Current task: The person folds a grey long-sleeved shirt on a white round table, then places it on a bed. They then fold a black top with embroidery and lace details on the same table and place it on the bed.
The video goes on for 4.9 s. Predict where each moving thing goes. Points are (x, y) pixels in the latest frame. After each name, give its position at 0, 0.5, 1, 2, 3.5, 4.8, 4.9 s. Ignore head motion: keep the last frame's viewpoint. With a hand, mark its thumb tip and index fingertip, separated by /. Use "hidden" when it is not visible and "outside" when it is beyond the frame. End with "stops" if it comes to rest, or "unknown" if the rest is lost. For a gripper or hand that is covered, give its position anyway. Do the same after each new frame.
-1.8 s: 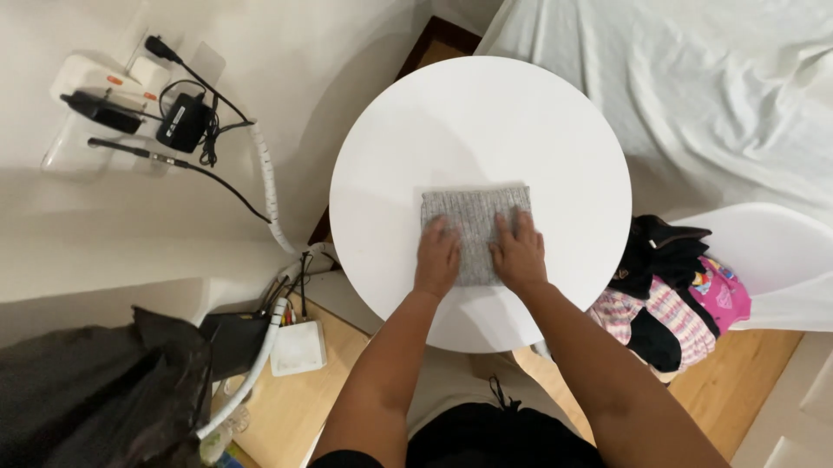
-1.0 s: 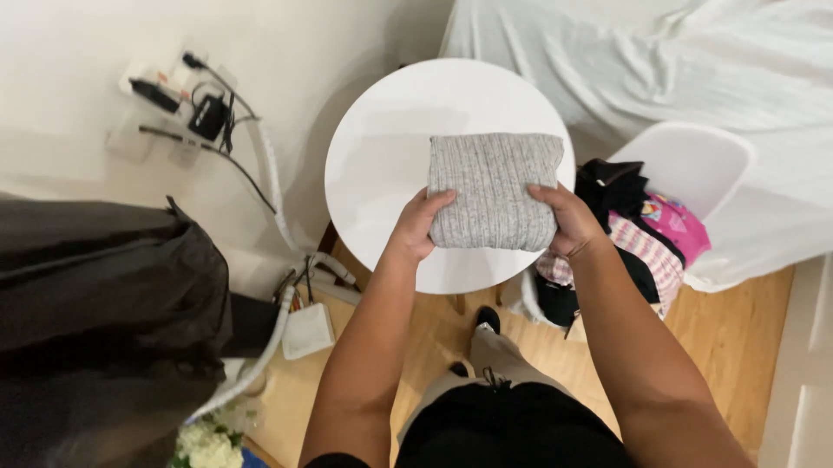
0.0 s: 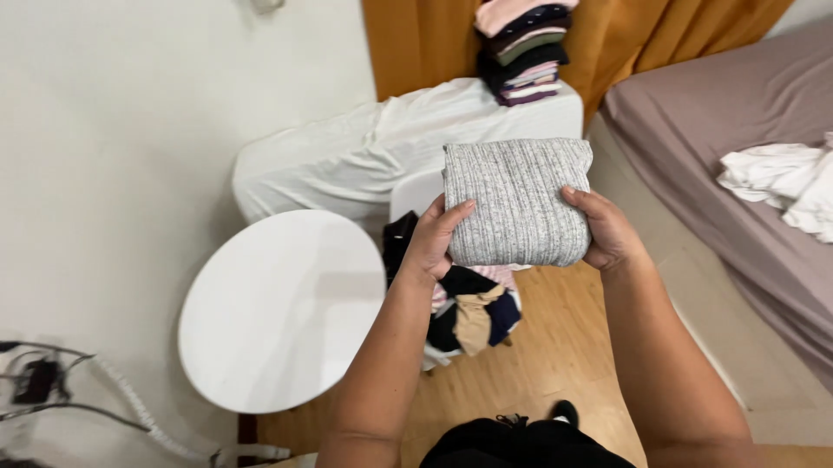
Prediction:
grey ribbed knit shirt: (517, 203) (657, 160) (620, 130) (519, 90) (486, 112) (473, 113) (473, 113)
left hand: (470, 206)/(473, 190) (621, 159)/(612, 150) (586, 129)/(581, 129) (494, 93)/(492, 98) (465, 122)/(455, 121) (464, 213)/(443, 207) (462, 222)/(441, 217)
right hand: (567, 188)/(547, 183) (721, 131)/(688, 139) (665, 111)/(646, 115) (549, 71)/(538, 76) (510, 103)/(514, 100) (490, 161)/(479, 142) (491, 168)/(480, 149)

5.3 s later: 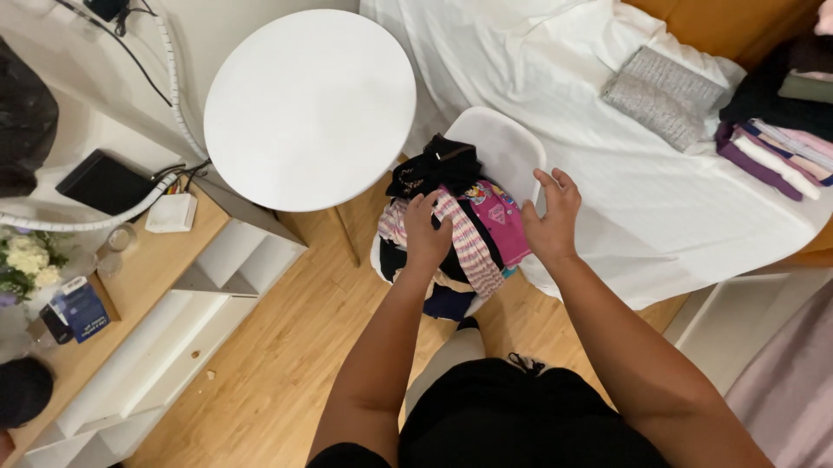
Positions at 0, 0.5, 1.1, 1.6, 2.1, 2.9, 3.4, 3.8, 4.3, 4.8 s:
black embroidered top: (435, 166) (435, 166) (435, 166) (435, 166) (431, 168) (433, 162) (460, 197) (445, 219) (409, 192) (291, 178)
left hand: (448, 218)/(435, 192) (483, 284)/(469, 258) (460, 283)/(445, 260) (426, 202)/(420, 180) (427, 181)/(431, 169) (453, 177)/(458, 170) (442, 209)/(416, 165) (435, 230)/(430, 206) (345, 177)/(334, 161) (252, 172)/(267, 157)
right hand: (528, 206)/(536, 174) (571, 279)/(578, 251) (543, 265)/(546, 238) (474, 184)/(478, 162) (440, 183)/(440, 173) (449, 173)/(471, 144) (464, 186)/(476, 159) (421, 208)/(429, 168) (418, 168)/(425, 115) (215, 160)/(186, 116)

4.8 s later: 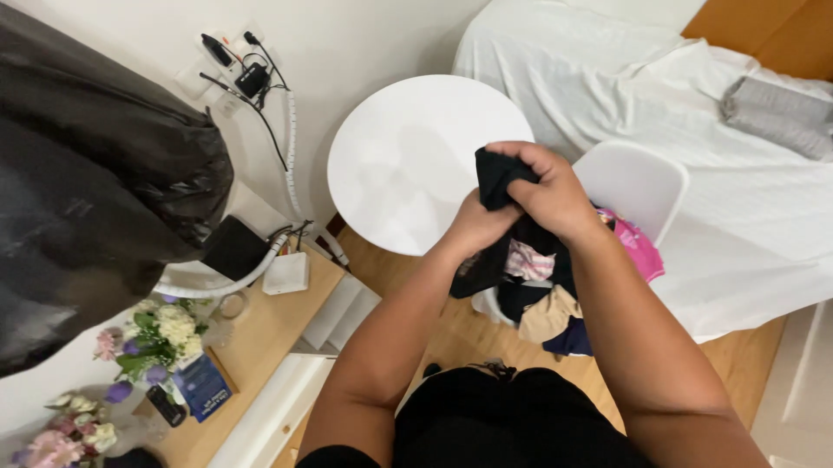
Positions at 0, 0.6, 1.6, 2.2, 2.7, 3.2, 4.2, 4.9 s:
black embroidered top: (504, 214) (435, 209) (473, 138) (462, 166) (466, 183) (467, 171) (461, 175) (459, 167)
left hand: (522, 203)/(518, 191) (407, 182)/(414, 186) (394, 174)/(399, 179) (419, 173)/(416, 169) (442, 130)/(452, 123) (452, 123)/(454, 104) (393, 203)/(386, 195) (415, 161)/(419, 151)
right hand: (516, 190)/(493, 151) (460, 244)/(472, 241) (461, 46)/(471, 16) (457, 207)/(459, 191) (478, 174)/(494, 159) (453, 199)/(472, 183) (475, 210)/(489, 190) (443, 171)/(464, 149)

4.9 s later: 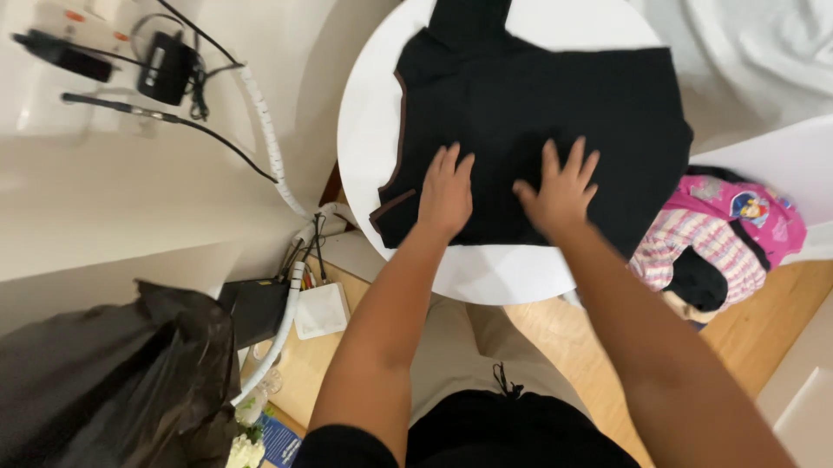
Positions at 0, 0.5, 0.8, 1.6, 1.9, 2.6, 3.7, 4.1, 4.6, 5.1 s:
black embroidered top: (523, 143) (524, 129) (522, 127) (523, 88) (504, 108) (524, 129) (531, 117) (532, 127) (534, 154) (519, 126)
left hand: (465, 180)/(469, 155) (494, 65)/(514, 35) (515, 82)/(503, 23) (431, 196)/(417, 172) (443, 253)/(444, 242) (443, 247)/(454, 232) (459, 249)/(446, 254) (491, 223)/(487, 195) (474, 207)/(469, 192) (386, 39)/(373, 34)
right hand: (514, 187)/(546, 141) (525, 108)/(570, 61) (514, 148)/(563, 98) (476, 153)/(461, 137) (455, 252)/(441, 216) (495, 280)/(480, 264) (498, 223)/(510, 180) (513, 238)/(517, 199) (519, 221)/(516, 204) (446, 16)/(450, 9)

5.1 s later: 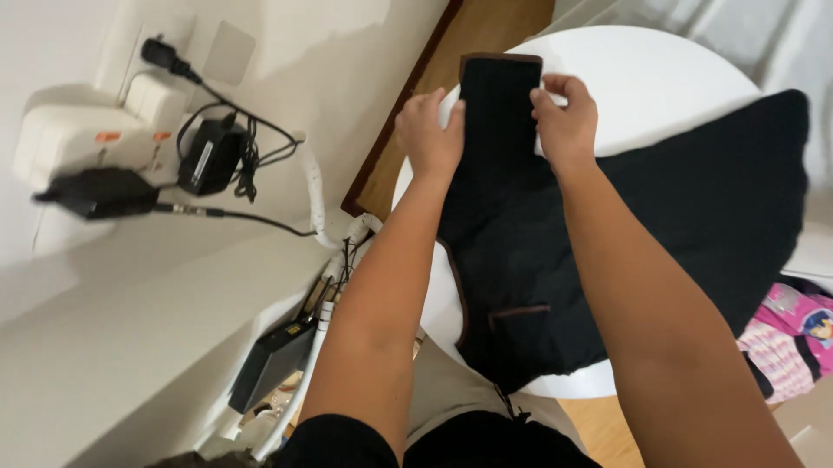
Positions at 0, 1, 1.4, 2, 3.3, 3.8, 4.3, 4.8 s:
black embroidered top: (596, 244) (610, 259) (615, 254) (567, 223) (552, 252) (551, 239) (560, 254) (549, 336)
left hand: (458, 102)/(441, 89) (463, 262)/(480, 253) (521, 239)/(542, 223) (478, 324)/(473, 275) (500, 229)/(495, 206) (493, 130)/(487, 107) (489, 146)/(486, 146) (489, 371)/(497, 372)
right hand: (537, 93)/(541, 83) (538, 257)/(536, 243) (574, 297)/(602, 265) (574, 280)/(564, 228) (603, 212)/(603, 206) (580, 107)/(569, 79) (636, 122)/(636, 110) (638, 346)/(632, 336)

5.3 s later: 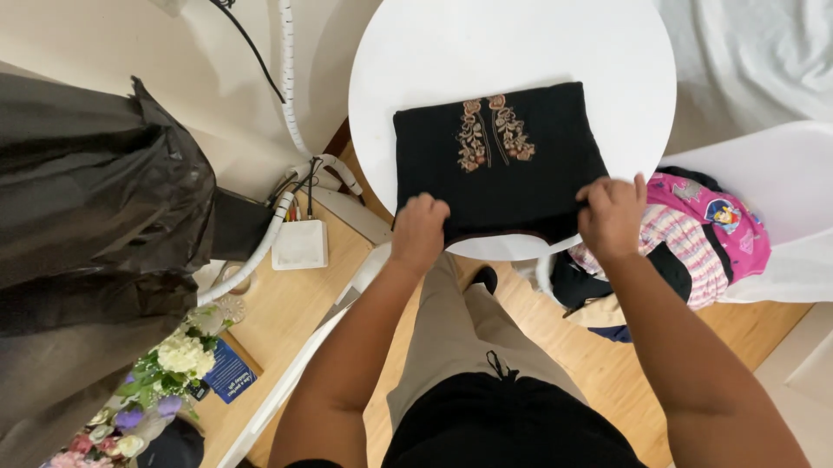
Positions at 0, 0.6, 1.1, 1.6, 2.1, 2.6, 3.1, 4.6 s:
black embroidered top: (498, 166) (508, 164) (509, 109) (511, 108) (502, 131) (494, 136) (503, 114) (501, 110)
left hand: (435, 221)/(444, 217) (464, 187)/(471, 166) (480, 155)/(480, 139) (483, 157)/(488, 136) (455, 217)/(468, 203) (441, 214)/(450, 209) (432, 164)/(431, 167) (475, 164)/(477, 157)
right hand: (591, 209)/(582, 198) (533, 227)/(548, 195) (529, 114)/(536, 71) (522, 162)/(521, 136) (493, 237)/(506, 202) (546, 240)/(541, 221) (566, 173)/(568, 175) (531, 156)/(527, 137)

